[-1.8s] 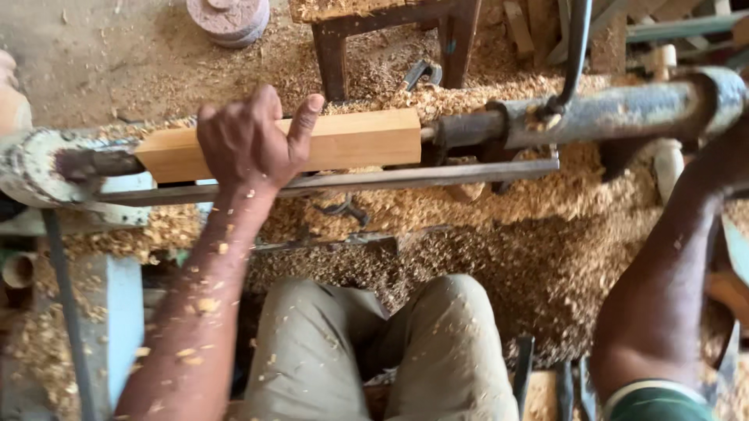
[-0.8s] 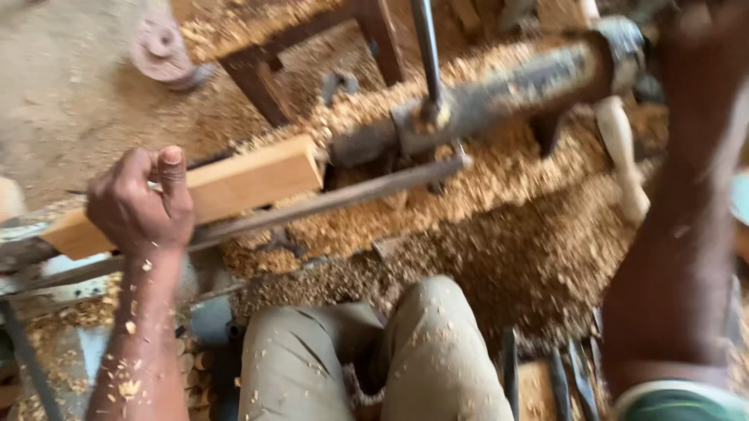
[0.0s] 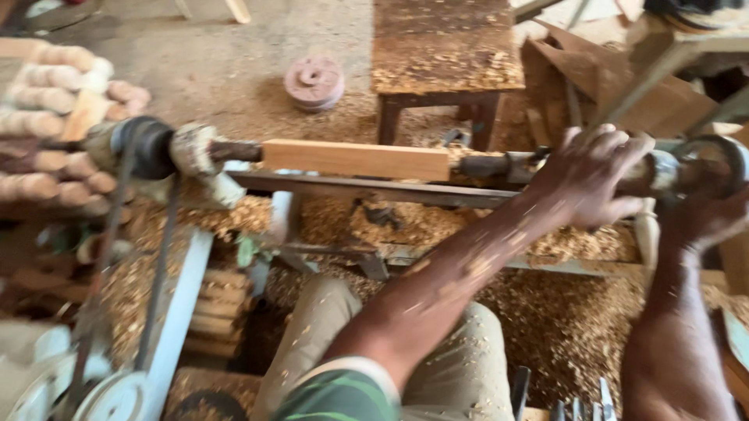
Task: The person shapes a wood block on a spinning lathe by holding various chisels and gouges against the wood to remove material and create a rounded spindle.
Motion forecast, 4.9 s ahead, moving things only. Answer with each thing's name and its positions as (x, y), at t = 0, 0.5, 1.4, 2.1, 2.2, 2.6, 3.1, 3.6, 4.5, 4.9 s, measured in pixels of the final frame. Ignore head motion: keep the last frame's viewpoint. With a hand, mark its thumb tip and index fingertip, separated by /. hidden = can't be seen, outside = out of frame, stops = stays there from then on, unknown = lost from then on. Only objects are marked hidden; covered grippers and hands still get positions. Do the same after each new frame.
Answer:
long steel turning gouge: (520, 395) (520, 395) (520, 395) (520, 395) (520, 395) outside (428, 360) (397, 304) (417, 302) (432, 305)
tailstock handwheel: (709, 173) hidden hidden hidden hidden hidden hidden (633, 219) stops
left hand: (641, 199)/(642, 139) outside outside (314, 309)/(306, 274) (318, 309)/(315, 283) (354, 370)/(358, 354) (423, 233)/(450, 253) (405, 180)/(415, 205) (424, 172)/(441, 206) (450, 177)/(464, 207)
right hand: (713, 165)/(722, 174) (391, 158)/(410, 134) (394, 294)/(403, 290) outside outside outside (421, 420)/(436, 378) (386, 369)/(401, 329) (403, 364)/(425, 331) (416, 364)/(431, 330)

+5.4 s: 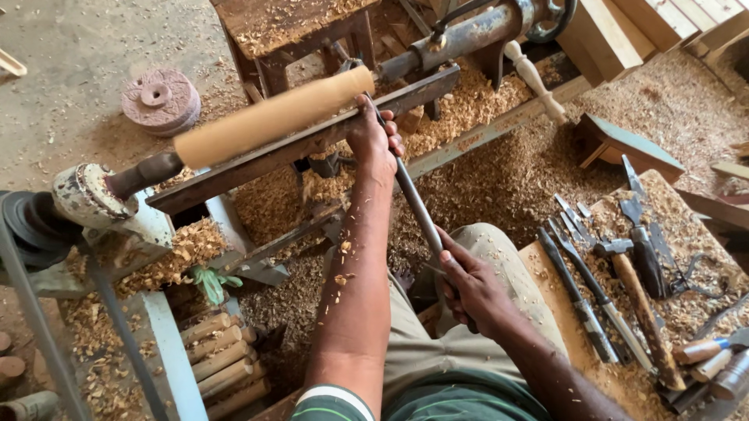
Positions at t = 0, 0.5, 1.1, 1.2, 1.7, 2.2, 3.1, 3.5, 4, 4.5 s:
long steel turning gouge: (420, 214) (401, 229) (412, 220) (407, 220) (389, 230) (417, 214) (383, 230) (354, 242) (367, 234) (365, 234)
left hand: (361, 99)/(388, 118) (348, 102)/(375, 123) (360, 98)/(386, 114) (355, 99)/(379, 115) (352, 101)/(374, 121) (377, 92)/(398, 107) (324, 114)/(350, 132) (286, 132)/(315, 148) (324, 113)/(349, 138) (309, 112)/(332, 133)
right hand: (443, 258)/(435, 227) (421, 266)/(412, 238) (434, 245)/(431, 283) (431, 248)/(429, 286) (408, 257)/(399, 296) (439, 238)/(433, 278) (404, 265)/(407, 298) (378, 277)/(388, 310) (387, 270)/(385, 305) (386, 270)/(388, 303)

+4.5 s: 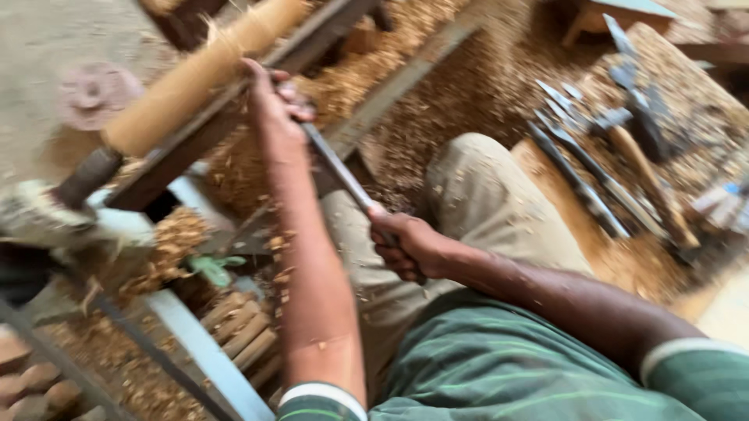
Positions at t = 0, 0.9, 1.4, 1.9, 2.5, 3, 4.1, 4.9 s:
long steel turning gouge: (345, 178) (350, 164) (339, 181) (314, 206) (361, 164) (346, 177) (334, 194) (368, 157)
left hand: (244, 60)/(279, 78) (266, 46)/(301, 54) (233, 65)/(278, 86) (230, 78)/(263, 96) (278, 39)/(311, 56) (250, 58)/(287, 75) (253, 62)/(283, 79) (287, 29)/(319, 49)
right hand: (376, 208)/(386, 240) (374, 206)/(398, 238) (374, 202)/(390, 244) (341, 229)/(351, 274) (391, 182)/(402, 230) (379, 196)/(394, 243) (359, 210)/(370, 260) (393, 165)/(400, 208)

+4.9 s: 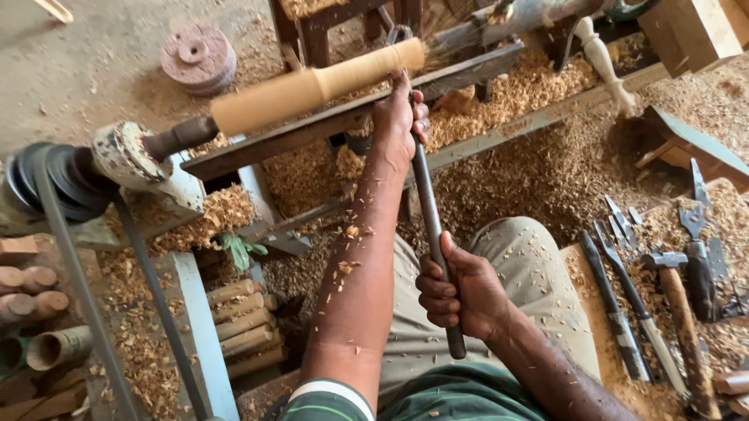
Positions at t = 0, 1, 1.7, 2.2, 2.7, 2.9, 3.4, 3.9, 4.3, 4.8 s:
long steel turning gouge: (428, 210) (367, 233) (416, 214) (449, 202) (453, 202) (440, 205) (419, 215) (464, 206) (464, 204) (447, 212)
left hand: (399, 71)/(420, 98) (339, 97)/(358, 120) (387, 74)/(405, 101) (417, 63)/(435, 90) (412, 72)/(429, 87) (394, 72)/(414, 95) (382, 82)/(404, 107) (421, 69)/(443, 92) (420, 67)/(440, 92) (403, 78)/(423, 97)
right hand: (451, 229)/(443, 272) (383, 257)/(375, 301) (439, 233)/(433, 280) (477, 218)/(476, 264) (481, 217)/(480, 262) (466, 222)/(469, 266) (442, 242)/(429, 211) (486, 222)/(467, 193) (489, 220)/(469, 192) (463, 227)/(446, 196)

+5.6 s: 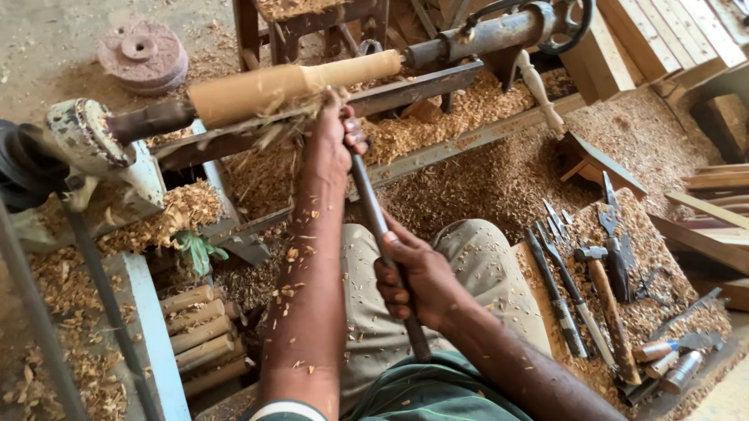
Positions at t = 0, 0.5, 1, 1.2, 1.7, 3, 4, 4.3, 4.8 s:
long steel turning gouge: (378, 228) (346, 232) (366, 224) (378, 222) (406, 211) (426, 203) (353, 232) (336, 234) (301, 246)
left hand: (331, 95)/(350, 114) (321, 99)/(336, 118) (340, 92)/(356, 111) (349, 91)/(363, 108) (370, 85)/(386, 104) (380, 82)/(399, 101) (304, 104)/(327, 129) (272, 109)/(302, 134) (202, 125)/(256, 150)
right hand: (389, 237)/(377, 207) (352, 254)/(352, 220) (379, 237)/(369, 208) (392, 229)/(378, 202) (426, 216)/(409, 195) (446, 211)/(425, 189) (366, 241)/(361, 274) (349, 246)/(346, 282) (317, 259)/(319, 294)

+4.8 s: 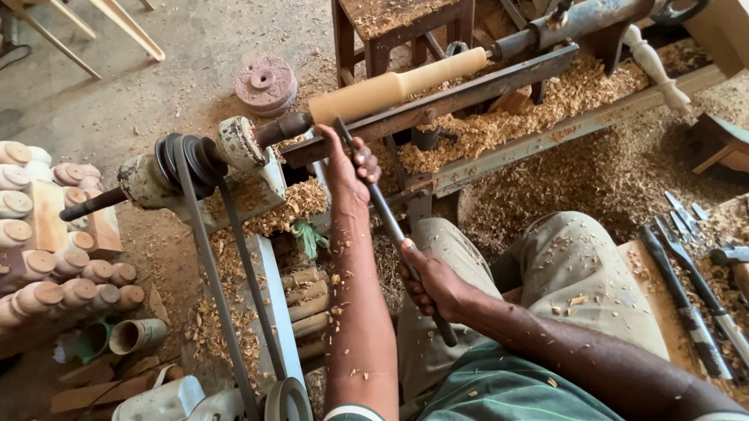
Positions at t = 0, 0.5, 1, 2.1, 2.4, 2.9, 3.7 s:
long steel turning gouge: (394, 232) (374, 238) (397, 226) (368, 238) (379, 236) (403, 231) (405, 229)
left hand: (317, 129)/(357, 148) (317, 128)/(346, 152) (362, 109)/(386, 142) (317, 127)/(340, 152) (323, 124)/(352, 147) (354, 111)/(378, 139) (347, 113)/(370, 138)
right hand: (408, 243)/(410, 275) (388, 251)/(388, 284) (411, 239)/(405, 276) (384, 251)/(384, 284) (394, 243)/(397, 282) (415, 236)/(417, 273) (417, 233)/(421, 271)

